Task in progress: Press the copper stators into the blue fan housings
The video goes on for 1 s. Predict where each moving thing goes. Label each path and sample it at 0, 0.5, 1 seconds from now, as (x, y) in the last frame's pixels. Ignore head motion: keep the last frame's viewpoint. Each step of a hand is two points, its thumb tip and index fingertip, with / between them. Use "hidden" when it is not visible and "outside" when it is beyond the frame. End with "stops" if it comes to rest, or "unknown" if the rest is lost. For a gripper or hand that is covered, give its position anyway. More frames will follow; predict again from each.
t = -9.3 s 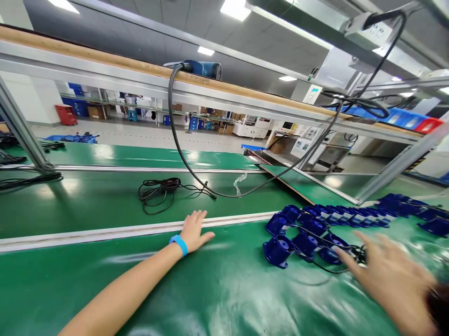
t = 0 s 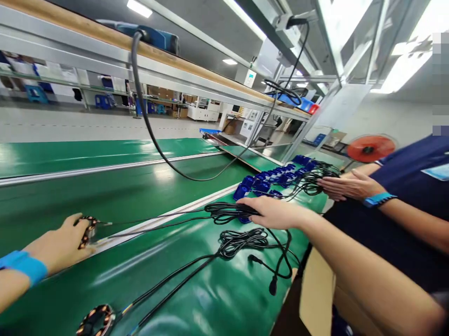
copper stator with black cable: (84, 238) (99, 302) (135, 313)
copper stator with black cable: (89, 225) (104, 276) (135, 283)
left hand: (96, 240)/(89, 229) (120, 301)/(109, 281) (148, 283)/(134, 254)
right hand: (251, 218)/(235, 205) (271, 255)/(255, 244) (276, 231)/(265, 208)

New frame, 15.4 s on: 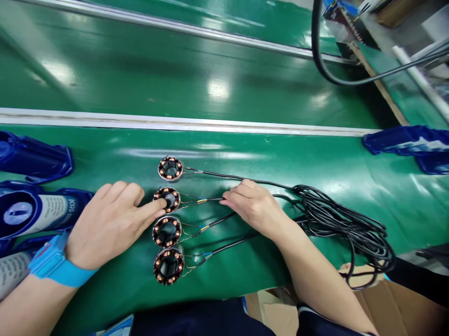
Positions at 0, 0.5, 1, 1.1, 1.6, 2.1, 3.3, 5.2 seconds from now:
copper stator with black cable: (170, 169) (170, 168) (168, 177) (169, 177) (168, 178) (170, 177) (190, 155) hidden
blue fan housing: (18, 268) (18, 268) (18, 268) (18, 268) (18, 268) (18, 268) (195, 181) (244, 134)
blue fan housing: (39, 211) (39, 211) (39, 211) (39, 211) (39, 211) (39, 211) (39, 211) (138, 175)
left hand: (159, 211)/(162, 204) (169, 190)/(169, 173) (163, 189)/(165, 177) (162, 190)/(168, 178) (159, 192)/(168, 177) unknown
right hand: (222, 202)/(224, 202) (220, 185)/(222, 172) (227, 182)/(228, 181) (217, 176)/(214, 178) (192, 157)/(191, 167) (175, 191)/(168, 167) (188, 175)/(186, 143) (203, 168)/(211, 129)

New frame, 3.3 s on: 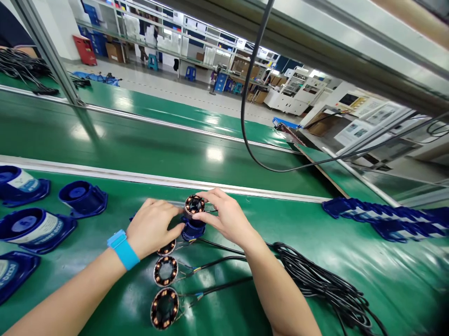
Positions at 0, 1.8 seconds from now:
blue fan housing: (194, 228) (230, 194)
blue fan housing: (37, 231) (156, 218)
left hand: (184, 223)/(183, 213) (150, 226)/(159, 201)
right hand: (194, 216)/(194, 197) (202, 215)/(209, 190)

